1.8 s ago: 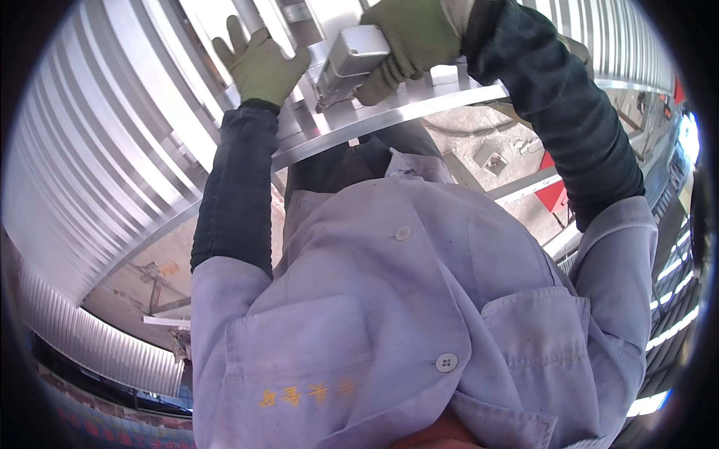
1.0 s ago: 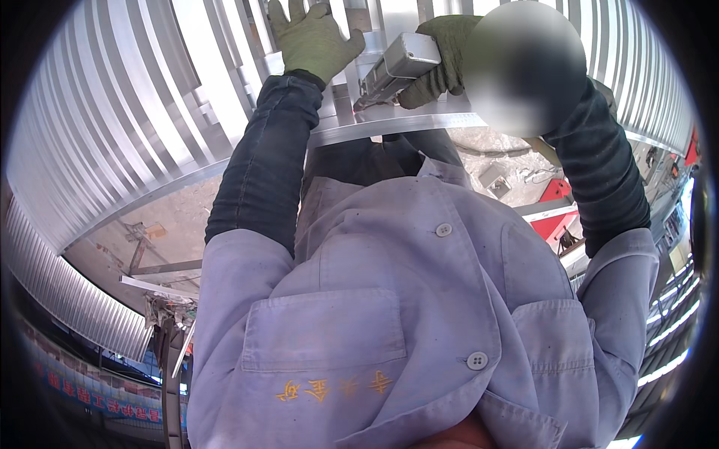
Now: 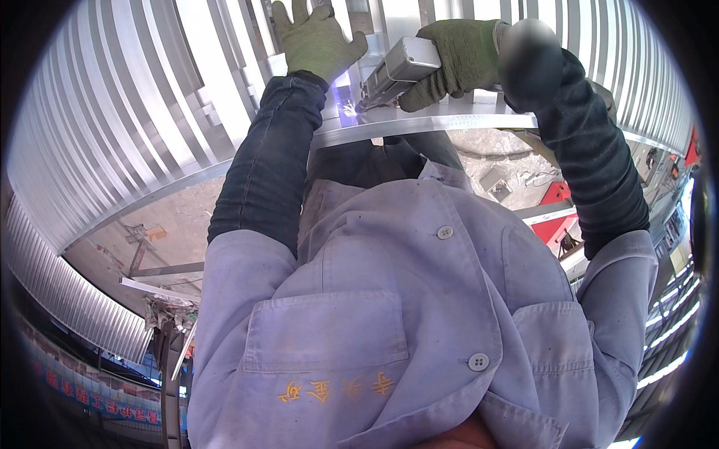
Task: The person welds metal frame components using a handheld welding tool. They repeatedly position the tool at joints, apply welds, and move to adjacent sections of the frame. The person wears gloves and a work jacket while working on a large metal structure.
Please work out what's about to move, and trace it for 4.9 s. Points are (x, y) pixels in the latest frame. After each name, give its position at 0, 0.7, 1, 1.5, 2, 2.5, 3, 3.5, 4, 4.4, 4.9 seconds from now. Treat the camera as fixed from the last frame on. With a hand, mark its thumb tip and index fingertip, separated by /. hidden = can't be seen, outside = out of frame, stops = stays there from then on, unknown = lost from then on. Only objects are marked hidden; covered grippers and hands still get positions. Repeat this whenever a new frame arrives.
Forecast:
silver handheld laser welding gun: (400, 70) (409, 70) (413, 70) (445, 72) (385, 96) (353, 90) (364, 63) (368, 80) (348, 101) (340, 97) (363, 66)
left hand: (361, 35)/(325, 28) (362, 36)/(325, 34) (362, 35)/(324, 32) (360, 34)/(331, 30) (187, 111)/(177, 107) (197, 123)/(197, 122) (194, 124)/(202, 132) (202, 124)/(213, 137) (203, 125)/(212, 136) (200, 129)/(210, 143) (212, 127)/(215, 132)
right hand: (409, 110)/(411, 86) (417, 111)/(423, 82) (427, 107)/(428, 74) (466, 106)/(464, 47) (384, 165)/(371, 94) (341, 128)/(352, 78) (349, 99)/(361, 67) (365, 110)/(364, 87) (346, 129)/(342, 85) (331, 129)/(337, 76) (347, 93)/(367, 62)

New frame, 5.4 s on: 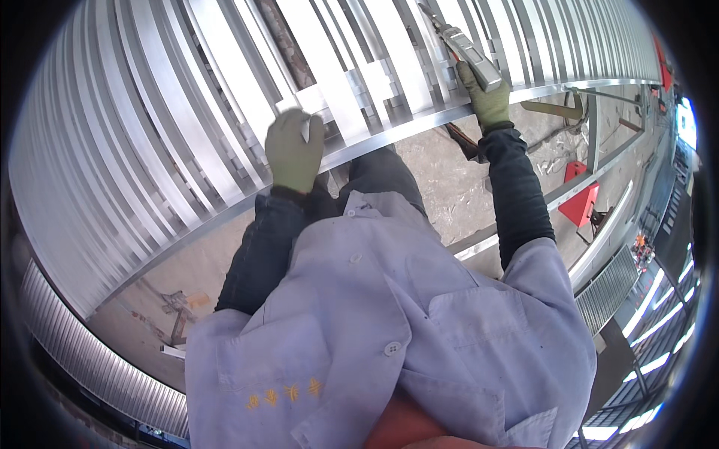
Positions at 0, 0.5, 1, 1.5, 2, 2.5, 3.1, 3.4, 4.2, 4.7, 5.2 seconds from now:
silver handheld laser welding gun: (469, 54) (471, 56) (479, 43) (391, 74) (382, 91) (379, 91) (382, 91) (386, 88) (401, 83) (406, 84) (441, 80)
left hand: (318, 119)/(307, 119) (350, 74)/(296, 63) (288, 129)/(271, 121) (255, 146)/(245, 155) (255, 145)/(243, 156) (255, 145)/(244, 157) (255, 145)/(245, 159) (255, 145)/(242, 157) (254, 147)/(242, 160) (254, 147)/(240, 159) (354, 69)/(328, 58)
right hand: (456, 68)/(466, 61) (458, 69)/(467, 64) (470, 61)/(471, 55) (405, 105)/(378, 91) (394, 114)/(391, 99) (393, 115)/(389, 102) (399, 113)/(392, 97) (403, 110)/(395, 95) (417, 106)/(417, 90) (422, 106)/(420, 89) (457, 97)/(447, 80)

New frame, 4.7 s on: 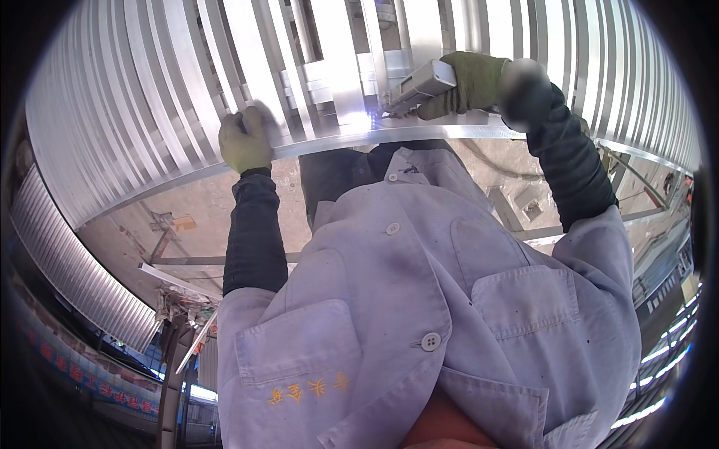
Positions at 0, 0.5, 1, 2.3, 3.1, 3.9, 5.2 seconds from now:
silver handheld laser welding gun: (419, 88) (456, 96) (464, 101) (445, 94) (451, 94) (462, 107) (343, 83)
left hand: (253, 108)/(239, 115) (373, 53)/(348, 35) (389, 57)/(360, 49) (387, 56)/(356, 15) (384, 57)/(353, 15) (309, 64)/(298, 60) (264, 91)/(240, 78)
right hand: (425, 117)/(435, 95) (464, 123)/(465, 97) (475, 125)/(478, 91) (453, 123)/(460, 96) (457, 124)/(461, 94) (464, 134)/(461, 106) (320, 102)/(342, 85)

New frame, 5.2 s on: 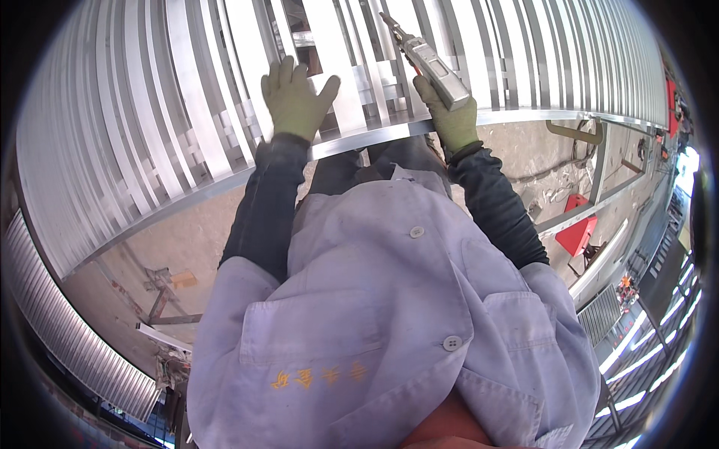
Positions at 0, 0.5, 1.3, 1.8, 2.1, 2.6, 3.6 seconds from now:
silver handheld laser welding gun: (433, 70) (432, 69) (431, 73) (408, 59) (383, 86) (384, 85) (397, 84)
left hand: (335, 83)/(304, 71) (360, 72)/(307, 48) (306, 88)/(280, 79) (241, 132)/(230, 140) stops
right hand: (417, 83)/(424, 74) (418, 85)/(423, 76) (420, 91)/(422, 76) (419, 82)/(401, 68) (399, 106)/(388, 94) (399, 106)/(387, 97) (415, 107)/(400, 91)

